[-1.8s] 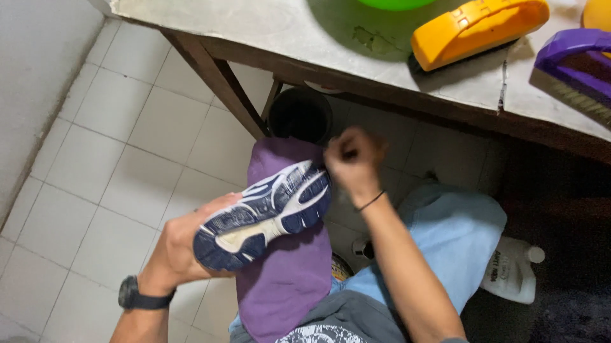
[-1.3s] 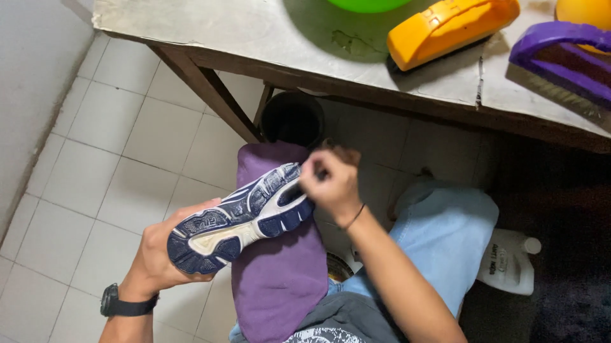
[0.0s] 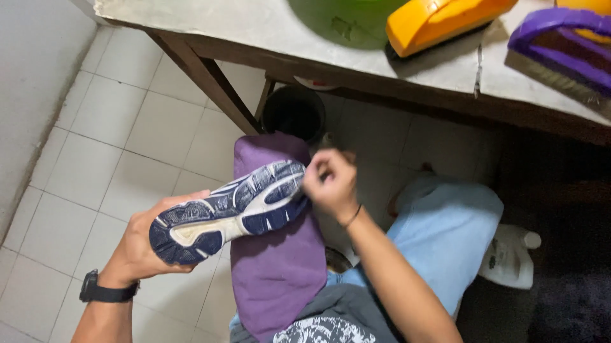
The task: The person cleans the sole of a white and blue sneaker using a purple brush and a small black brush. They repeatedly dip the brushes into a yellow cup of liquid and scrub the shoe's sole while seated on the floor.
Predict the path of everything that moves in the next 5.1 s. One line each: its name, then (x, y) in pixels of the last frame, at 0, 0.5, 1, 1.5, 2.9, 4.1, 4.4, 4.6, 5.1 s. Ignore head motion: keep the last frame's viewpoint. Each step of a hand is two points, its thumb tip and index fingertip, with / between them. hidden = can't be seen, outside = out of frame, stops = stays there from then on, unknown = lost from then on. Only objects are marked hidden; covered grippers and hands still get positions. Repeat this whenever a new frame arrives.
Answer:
white and blue sneaker: (231, 213) (237, 215) (240, 222) (241, 223) (263, 210) (272, 212) (275, 208) (270, 211) (271, 204)
small black brush: (315, 181) (322, 180) (323, 194) (323, 194) (363, 188) (328, 219) (334, 210) (409, 184) outside
left hand: (202, 261)/(200, 197) (210, 264)/(210, 197) (217, 268)/(217, 203) (219, 268)/(219, 202) (241, 257)/(242, 193) (255, 263)/(256, 198) (256, 258)/(260, 191) (248, 259)/(251, 186) (234, 223)/(234, 186)
right hand: (313, 168)/(315, 166) (317, 168)/(319, 164) (325, 169)/(328, 166) (330, 165)/(332, 165) (357, 181)/(361, 177) (333, 195)/(332, 196) (335, 195)/(337, 194) (414, 172)/(432, 174) outside

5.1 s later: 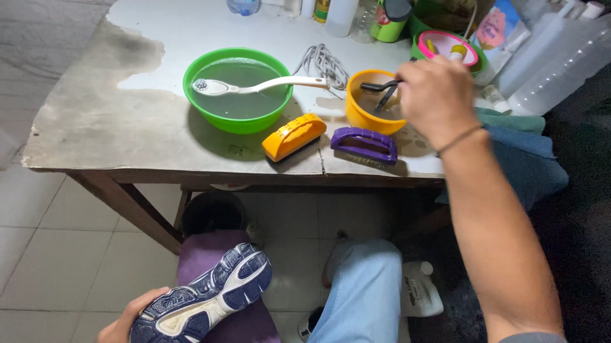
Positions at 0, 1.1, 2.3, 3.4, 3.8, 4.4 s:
small black brush: (393, 85) (336, 203) (264, 275) (250, 288) (250, 274) (274, 269)
left hand: (168, 330)/(165, 291) outside/(178, 293) outside/(198, 286) outside/(194, 286) outside/(193, 286) (194, 342)/(187, 282)
right hand: (402, 84)/(396, 83) (349, 199)/(349, 198) (263, 255)/(269, 254) (249, 263)/(249, 257) (245, 267)/(245, 262) (267, 262)/(266, 258)

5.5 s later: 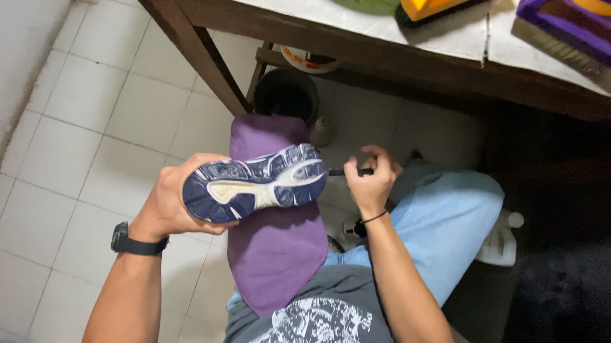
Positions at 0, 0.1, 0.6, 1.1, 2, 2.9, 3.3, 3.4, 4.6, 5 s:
white and blue sneaker: (256, 184) (251, 184) (250, 191) (253, 191) (252, 190) (277, 197) (287, 196) (281, 200) (295, 192) (284, 193)
small black brush: (351, 172) (324, 192) (321, 183) (325, 179) (349, 160) (338, 170) (360, 151) (331, 173) (350, 162) (329, 177)
left hand: (238, 224)/(231, 164) (235, 223)/(227, 164) (239, 237)/(229, 172) (245, 242)/(236, 172) (231, 235)/(221, 173) (264, 242)/(262, 177) (269, 240)/(270, 181) (271, 242)/(270, 182) (300, 241)/(277, 181) (290, 241)/(274, 176)
right hand: (348, 163)/(352, 154) (334, 166)/(336, 162) (327, 163)/(329, 160) (329, 162)/(331, 159) (340, 156)/(340, 151) (346, 148)/(349, 143) (352, 142)/(353, 138) (344, 146)/(344, 144) (348, 153)/(354, 147) (332, 160)/(336, 155)

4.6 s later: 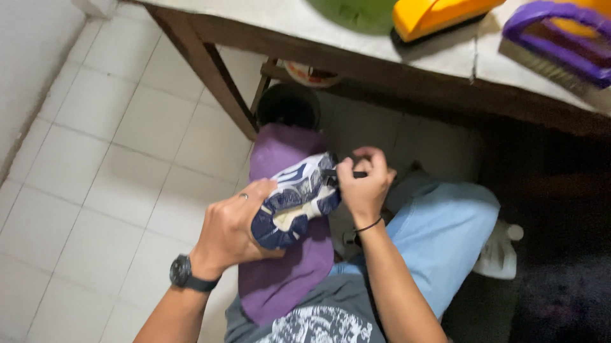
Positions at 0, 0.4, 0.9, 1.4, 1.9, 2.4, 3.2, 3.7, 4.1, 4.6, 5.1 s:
white and blue sneaker: (296, 201) (285, 202) (278, 198) (274, 198) (271, 193) (270, 193) (281, 198) (278, 199) (278, 198) (283, 202) (285, 205)
small black brush: (349, 174) (329, 188) (333, 185) (357, 173) (359, 176) outside outside outside (327, 181) (328, 189) (324, 181)
left hand: (300, 249)/(279, 190) (290, 249)/(276, 185) (271, 242)/(265, 180) (260, 243)/(252, 178) (255, 242)/(245, 176) (259, 237)/(240, 181) (268, 224)/(256, 177) (270, 249)/(248, 185) (282, 250)/(257, 190) (283, 253)/(262, 188) (285, 259)/(267, 192)
right hand: (348, 165)/(353, 160) (332, 172)/(336, 167) (343, 163)/(341, 160) (353, 164)/(356, 158) (352, 169)/(355, 163) outside outside outside (337, 163)/(340, 167) (334, 162)/(343, 168) (328, 162)/(338, 167)

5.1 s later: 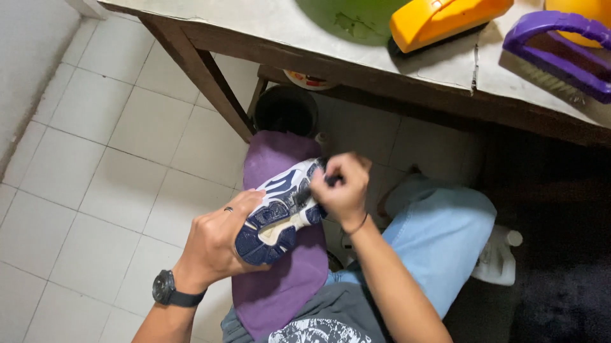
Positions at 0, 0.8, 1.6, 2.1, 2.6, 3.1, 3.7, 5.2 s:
white and blue sneaker: (280, 212) (287, 210) (290, 199) (286, 194) (289, 198) (290, 195) (290, 198) (292, 208)
small black brush: (321, 185) (342, 168) (316, 197) (309, 214) (305, 220) (316, 219) (302, 227) (318, 219)
left hand: (280, 267)/(261, 198) (295, 257)/(269, 201) (296, 235)/(278, 206) (297, 232)/(277, 201) (306, 237)/(281, 196) (306, 234)/(282, 200) (302, 243)/(278, 198) (282, 253)/(291, 202)
right hand: (324, 166)/(335, 170) (332, 162)/(338, 167) (319, 187)/(330, 186) (305, 192)/(315, 193) (305, 195)/(313, 199) (319, 201)/(331, 205) (297, 205)/(305, 211) (314, 204)/(321, 206)

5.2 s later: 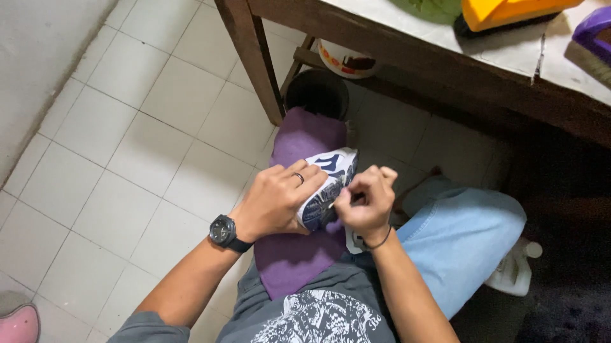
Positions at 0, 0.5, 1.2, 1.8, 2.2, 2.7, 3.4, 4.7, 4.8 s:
white and blue sneaker: (327, 186) (327, 187) (326, 184) (329, 184) (321, 177) (318, 177) (322, 176) (315, 171) (314, 172)
small black brush: (349, 200) (357, 200) (354, 204) (375, 196) (345, 201) (339, 202) (407, 172) hidden hidden
left hand: (310, 229)/(329, 179) (311, 224)/(334, 180) (313, 222)/(330, 176) (313, 218)/(326, 173) (311, 219)/(309, 162) (312, 221)/(303, 162) (313, 220)/(305, 157) (310, 216)/(290, 158) (310, 217)/(290, 158)
right hand: (347, 186)/(355, 188) (351, 190)/(359, 193) (350, 192)/(358, 196) (368, 184)/(377, 187) (344, 181)/(352, 186) (338, 182)/(345, 187) (391, 155)/(410, 159) (569, 126)/(569, 112) (569, 126)/(569, 112)

